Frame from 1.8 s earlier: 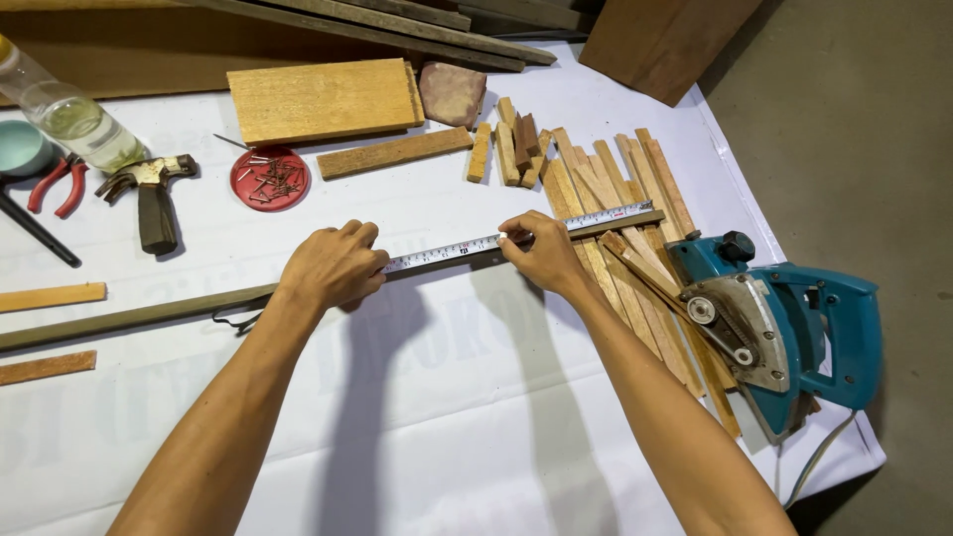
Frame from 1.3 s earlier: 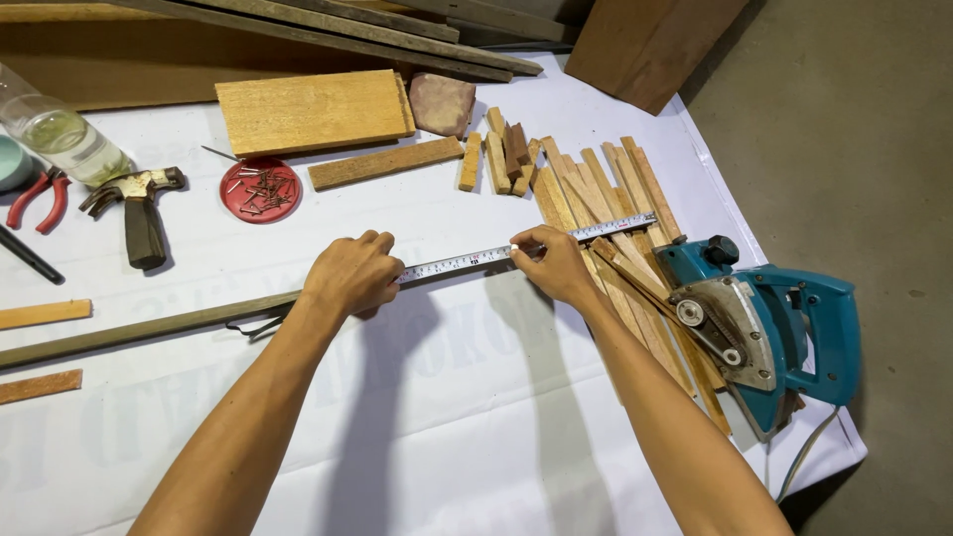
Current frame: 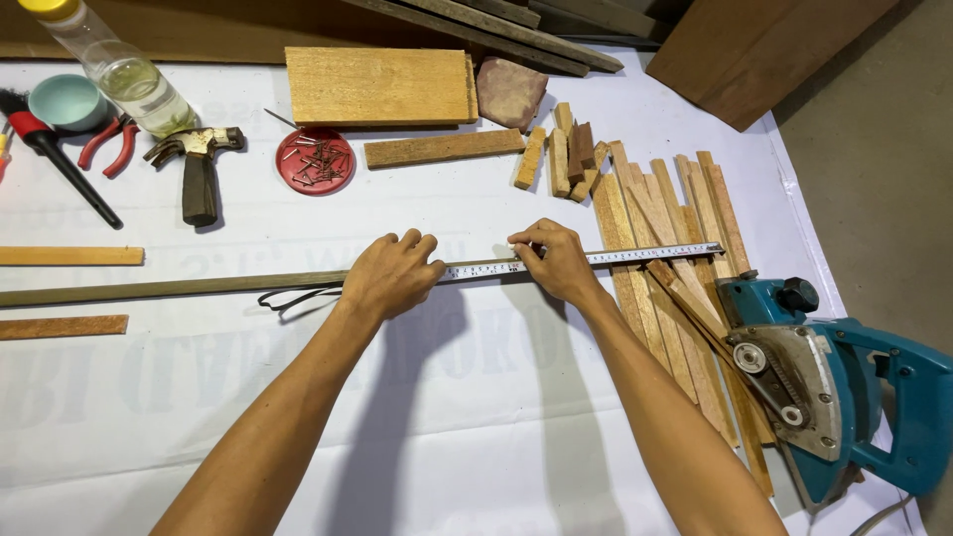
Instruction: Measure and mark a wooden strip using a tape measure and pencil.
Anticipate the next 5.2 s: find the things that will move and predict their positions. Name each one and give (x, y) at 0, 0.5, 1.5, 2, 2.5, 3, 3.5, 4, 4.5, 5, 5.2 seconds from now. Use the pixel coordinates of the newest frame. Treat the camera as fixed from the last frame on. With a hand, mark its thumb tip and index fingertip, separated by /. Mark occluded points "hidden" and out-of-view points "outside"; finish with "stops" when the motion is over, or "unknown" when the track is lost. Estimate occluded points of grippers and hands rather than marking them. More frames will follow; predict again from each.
long grey-brown wooden strip: (320, 278) (320, 278) (238, 294) (297, 304) (229, 321) (191, 300) (180, 295) (166, 296) (141, 295) (168, 296) (167, 296)
orange tape measure: (444, 272) (419, 271) (371, 291) (253, 329) (151, 352) (112, 323) (118, 319) (116, 315) (113, 308) stops
small white chalk piece: (512, 246) (527, 243) (446, 276) (397, 296) (333, 300) (289, 285) (286, 282) (281, 280) (255, 275) stops
left hand: (424, 271)/(424, 274) (406, 285)/(414, 275) (368, 323)/(374, 290) (250, 363)/(260, 322) (152, 378)/(167, 339) (118, 349)/(135, 317) (119, 343)/(132, 312) (119, 340)/(132, 311) (115, 331)/(123, 308) (124, 330)/(135, 315) (120, 329)/(135, 316)
right hand: (517, 249)/(510, 245) (530, 247)/(523, 241) (502, 262)/(497, 252) (403, 294)/(402, 286) (336, 299)/(336, 293) (294, 286)/(296, 278) (290, 283)/(291, 278) (283, 280)/(286, 275) (263, 273)/(261, 265) (272, 281)/(268, 276) (269, 279)/(265, 275)

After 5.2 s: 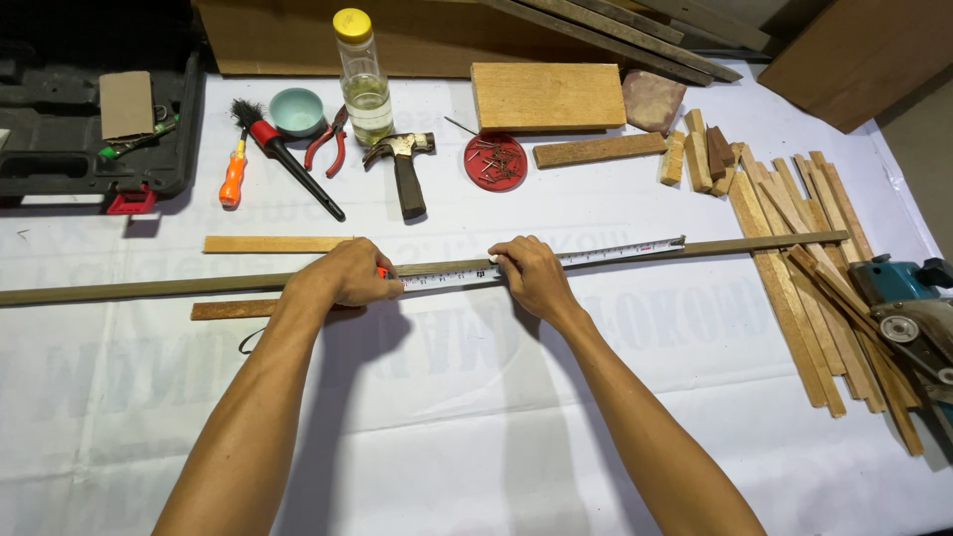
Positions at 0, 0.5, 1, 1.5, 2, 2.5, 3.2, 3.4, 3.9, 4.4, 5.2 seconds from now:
orange tape measure: (383, 272) (385, 270) (387, 270) (388, 272) (390, 273) (386, 275) (372, 269) (428, 289) (364, 282) (460, 291) (354, 295)
left hand: (394, 294)/(390, 287) (392, 295)/(390, 286) (394, 292)/(380, 295) (394, 294)/(379, 298) (398, 295)/(388, 291) (390, 300)/(385, 292) (381, 289)/(382, 270) (439, 304)/(438, 265) (385, 297)/(383, 272) (468, 313)/(481, 242) (362, 340)/(335, 267)
right hand: (498, 259)/(493, 256) (503, 256)/(498, 250) (491, 260)/(487, 257) (486, 268)/(479, 265) (487, 253)/(482, 246) (495, 258)/(491, 256) (545, 258)/(551, 262) (488, 275)/(495, 274) (611, 272)/(611, 276) (482, 283)/(481, 276) (366, 278)/(369, 269)

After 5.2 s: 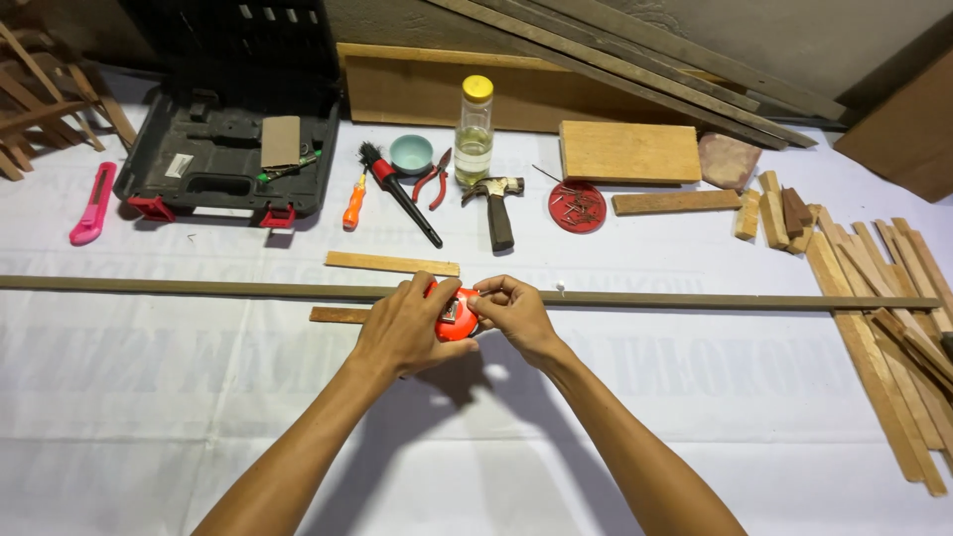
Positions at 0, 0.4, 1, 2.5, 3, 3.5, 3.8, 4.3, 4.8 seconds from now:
orange tape measure: (457, 314) (411, 233) (397, 220) (368, 206) stops
left hand: (471, 352)/(454, 286) (400, 243)/(389, 197) (400, 227)/(374, 188) (510, 291)/(506, 288) (550, 286)/(547, 283) (545, 305)/(545, 292) stops
right hand: (474, 299)/(473, 292) (420, 225)/(423, 199) (406, 214)/(400, 192) (609, 291)/(609, 289) (574, 280)/(572, 275) (581, 276)/(579, 272) (589, 292)/(580, 288) (570, 300)/(567, 296) (579, 281)/(575, 277)

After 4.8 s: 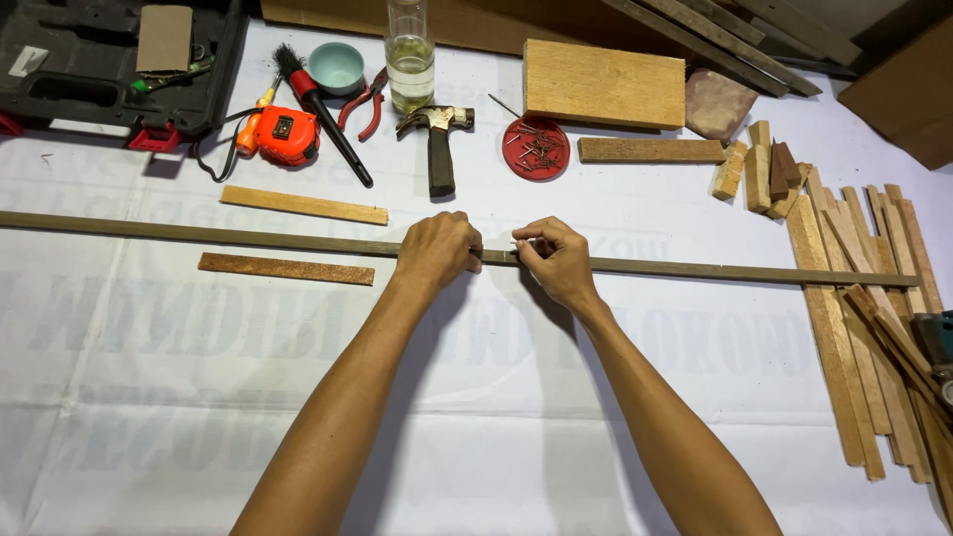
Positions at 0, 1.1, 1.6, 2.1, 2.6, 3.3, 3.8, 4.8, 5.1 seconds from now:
long grey-brown wooden strip: (491, 258) (458, 265) (580, 279) (550, 275) (552, 270) (553, 270) (551, 269) (514, 256) (514, 256)
small white chalk piece: (515, 241) (523, 254) (652, 284) (728, 281) (691, 282) (695, 262) (724, 260) (712, 258) (662, 230)
left hand: (474, 268)/(475, 257) (434, 278)/(435, 264) (571, 300)/(574, 277) (670, 299)/(664, 273) (671, 290)/(668, 278) (670, 289)/(669, 278) (656, 289)/(655, 278) (640, 304)/(650, 262) (631, 257)/(622, 244)
right hand: (519, 243)/(514, 238) (529, 258)/(524, 249) (662, 294)/(660, 278) (747, 286)/(740, 276) (714, 286)/(705, 278) (715, 265)/(708, 261) (747, 264)/(740, 259) (736, 264)/(729, 259) (688, 236)/(683, 227)

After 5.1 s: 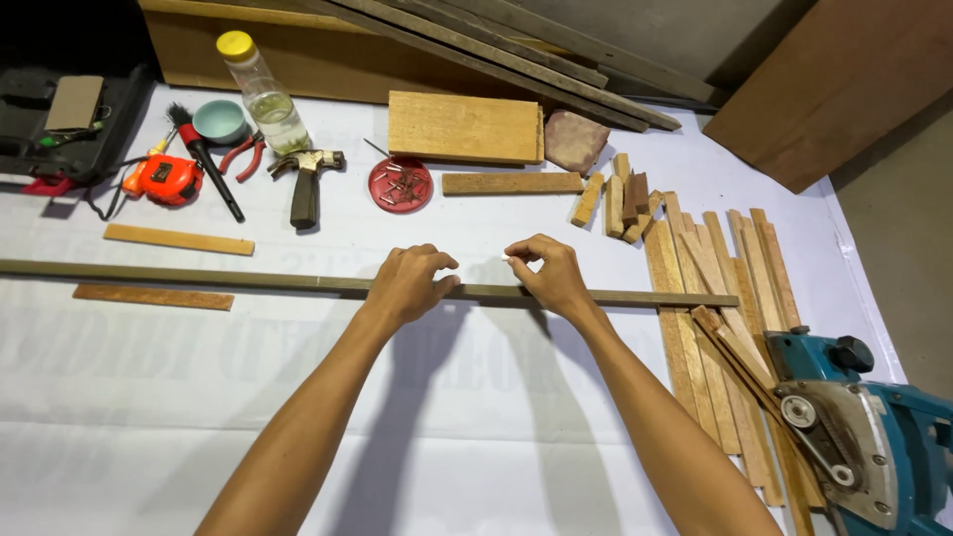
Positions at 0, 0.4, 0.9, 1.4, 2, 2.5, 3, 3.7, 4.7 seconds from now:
long grey-brown wooden strip: (357, 284) (357, 284) (357, 284) (357, 284) (357, 284) (390, 283) (384, 332) (320, 391) (288, 351)
small white chalk piece: (506, 256) (481, 231) (479, 223) (481, 221) (463, 225) stops
left hand: (455, 281)/(451, 269) (456, 240)/(464, 216) (459, 222)/(468, 207) (454, 225)/(468, 201) (428, 265)/(417, 263) (354, 293)/(357, 281) (335, 345)/(336, 328) (276, 412)/(278, 389) (241, 367)/(244, 357)
right hand: (510, 259)/(508, 252) (480, 225)/(479, 218) (477, 211)/(478, 207) (480, 209)/(480, 203) (474, 261)/(479, 260) (461, 297)/(460, 282) (447, 355)/(447, 345) (419, 428)/(432, 411) (383, 381)/(390, 361)

